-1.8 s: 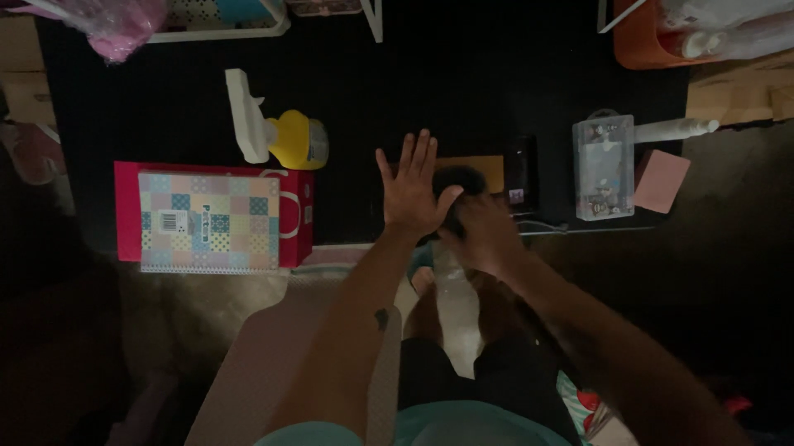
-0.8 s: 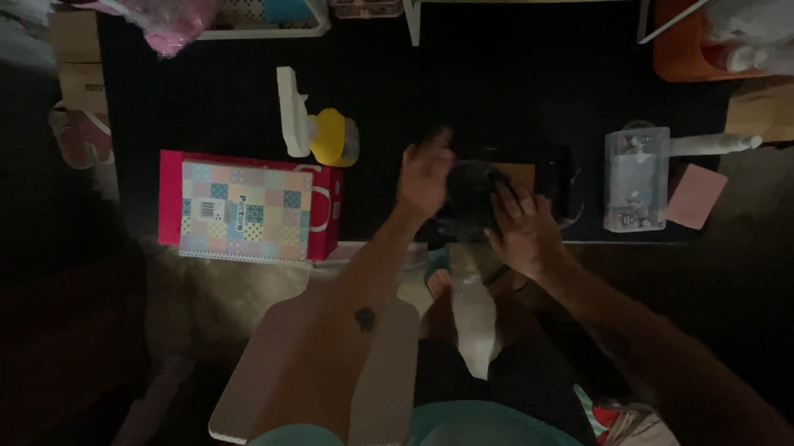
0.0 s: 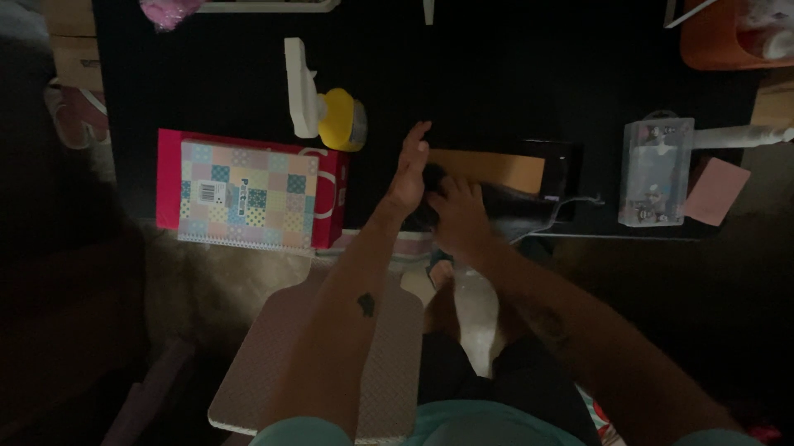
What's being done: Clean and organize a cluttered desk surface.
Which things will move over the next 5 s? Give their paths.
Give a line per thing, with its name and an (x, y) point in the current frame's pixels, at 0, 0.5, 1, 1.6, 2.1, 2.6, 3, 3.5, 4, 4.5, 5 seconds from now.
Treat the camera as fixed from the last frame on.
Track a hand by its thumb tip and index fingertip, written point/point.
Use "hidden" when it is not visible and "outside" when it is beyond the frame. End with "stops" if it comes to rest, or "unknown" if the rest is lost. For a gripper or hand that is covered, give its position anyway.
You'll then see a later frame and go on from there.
black box with brown panel: (496, 176) (504, 181) (501, 183) (498, 197) (545, 211) (745, 341) outside outside outside outside outside
dark gray cloth: (502, 208) (512, 206) (553, 173) (554, 179) (590, 182) (618, 232) (619, 289) (731, 224) (704, 272) (640, 248) (614, 335)
left hand: (425, 139)/(428, 119) (432, 157)/(428, 128) (443, 182)/(427, 172) (445, 200)/(429, 178) (451, 202)/(456, 190) (479, 215)/(489, 216) (525, 287)/(532, 265) (468, 327)/(479, 292) (457, 340)/(469, 292) (450, 314)/(461, 243) (545, 317)/(478, 244)
right hand: (437, 224)/(428, 198) (448, 231)/(454, 207) (530, 199)/(566, 168) (560, 195)/(576, 173) (551, 219)/(588, 185) (606, 267)/(657, 219) (629, 325)/(669, 272) (764, 253)/(742, 225) (707, 307)/(694, 247) (651, 254)/(640, 233) (624, 329)/(624, 273)

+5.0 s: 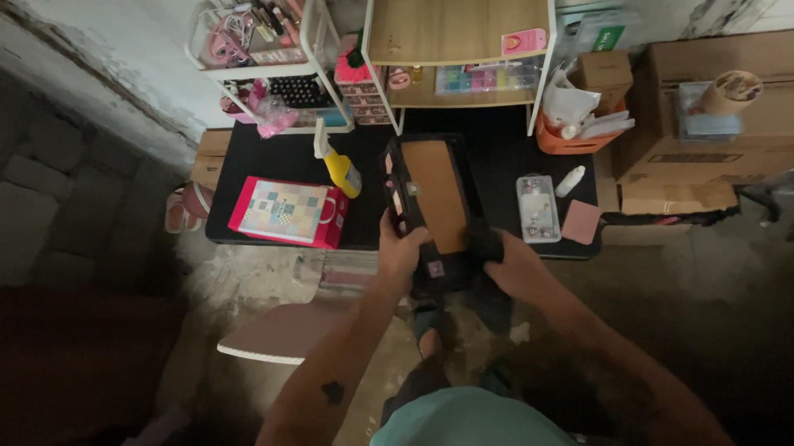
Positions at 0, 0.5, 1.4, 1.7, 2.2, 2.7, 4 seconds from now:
black box with brown panel: (437, 211) (455, 227) (447, 240) (457, 259) (472, 278) stops
dark gray cloth: (489, 273) (509, 173) (534, 180) (523, 176) (490, 145) (510, 167) (483, 177)
left hand: (425, 230)/(397, 207) (430, 254)/(402, 210) (411, 261)/(404, 202) (409, 278)/(419, 210) (427, 285)/(434, 215) (444, 277)/(439, 216) (443, 266)/(428, 213)
right hand: (488, 260)/(487, 232) (492, 190)/(503, 196) (510, 204)/(488, 203) (520, 176)/(507, 173) (497, 179)/(493, 165) (508, 210)/(509, 196) (494, 208)/(505, 170)

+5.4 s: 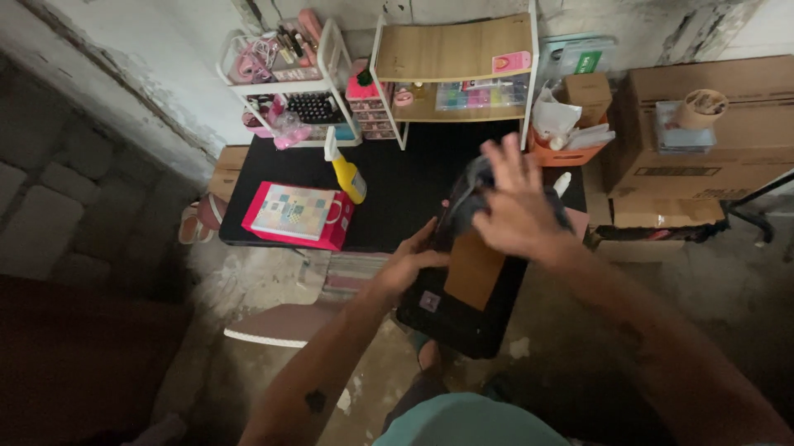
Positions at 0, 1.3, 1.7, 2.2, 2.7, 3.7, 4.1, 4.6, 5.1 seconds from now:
black box with brown panel: (469, 273) (447, 213) (430, 220) (445, 240) (430, 244) (399, 227) stops
dark gray cloth: (471, 196) (426, 281) (468, 254) (477, 202) (472, 226) (528, 262) (532, 247) (530, 233) (470, 202)
left hand: (442, 258)/(434, 220) (415, 225)/(409, 207) (407, 228)/(394, 201) (428, 241)/(403, 210) (409, 243)/(395, 223) (385, 226)/(375, 217) (382, 230)/(374, 226) (386, 234)/(365, 217) (378, 229)/(367, 217)
right hand: (476, 218)/(476, 200) (423, 317)/(413, 300) (458, 318)/(459, 290) (478, 238)/(488, 212) (462, 270)/(473, 249) (514, 192)/(512, 195) (485, 199)/(509, 189) (484, 156)/(496, 145) (427, 167)/(428, 164)

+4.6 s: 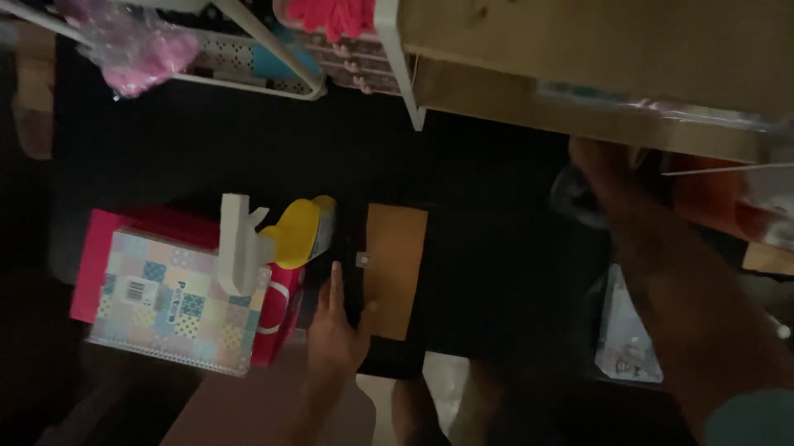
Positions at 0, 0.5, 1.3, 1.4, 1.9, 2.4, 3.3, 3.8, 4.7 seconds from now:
black box with brown panel: (390, 282) (394, 271) (395, 279) (398, 275) (398, 268) (404, 272) (509, 254) (698, 177) outside
dark gray cloth: (576, 196) (494, 128) (522, 271) (547, 246) (517, 280) (517, 273) stops
left hand: (375, 302)/(333, 258) (359, 285)/(337, 253) (360, 287)/(347, 262) (362, 286)/(347, 260) (370, 290)/(360, 269) (377, 308)/(366, 279) (471, 312)/(426, 274) (533, 196)/(501, 131) outside
right hand: (571, 111)/(602, 85) (453, 115)/(453, 102) (515, 303)/(525, 269) (529, 264)/(548, 231) (471, 307)/(488, 268) (440, 338)/(460, 321) (586, 311)/(585, 280) outside outside

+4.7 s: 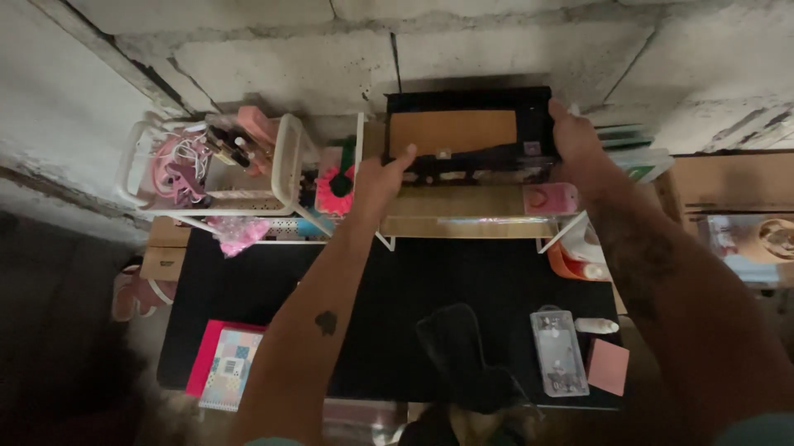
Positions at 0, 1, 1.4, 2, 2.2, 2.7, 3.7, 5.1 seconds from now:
black box with brown panel: (466, 134) (456, 142) (461, 154) stops
clear plastic case: (558, 353) (558, 353) (558, 353) (540, 352) (536, 360) (502, 262) (455, 134) (453, 127)
left hand: (414, 148)/(400, 156) (406, 176)/(372, 159) (422, 272)/(406, 251) (460, 403)/(448, 373) (464, 405)/(451, 372) (476, 285)/(451, 234) (430, 170)/(400, 126) (579, 363)/(576, 325)
right hand: (555, 98)/(535, 117) (576, 139)/(575, 130) (558, 335)/(568, 319) (530, 392)/(552, 357) (539, 401)/(554, 362) (537, 306)/(539, 254) (491, 173)/(472, 126) (581, 378)/(619, 371)

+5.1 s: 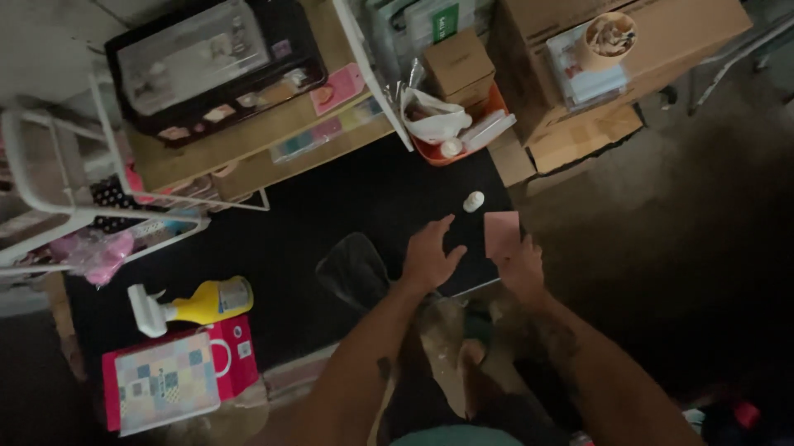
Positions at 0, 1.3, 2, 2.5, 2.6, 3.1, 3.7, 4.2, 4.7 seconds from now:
small pink box: (501, 234) (425, 118) (102, 4) (101, 23) (90, 16) (87, 26) stops
slim white bottle: (473, 201) (287, 145) (15, 107) (20, 63) (19, 44) outside (244, 6) (222, 7) (222, 7)
left hand: (463, 249)/(452, 214) (302, 160)/(287, 138) (16, 105)/outside (24, 60)/(1, 46) (27, 39)/(4, 21) outside (127, 41)/(60, 5) (144, 133)/(96, 112) (277, 189)/(273, 185)
right hand: (495, 256)/(529, 236) (437, 141)/(445, 127) outside (143, 14)/outside (140, 6)/outside outside outside (336, 79)/(340, 75) (376, 175)/(384, 145)

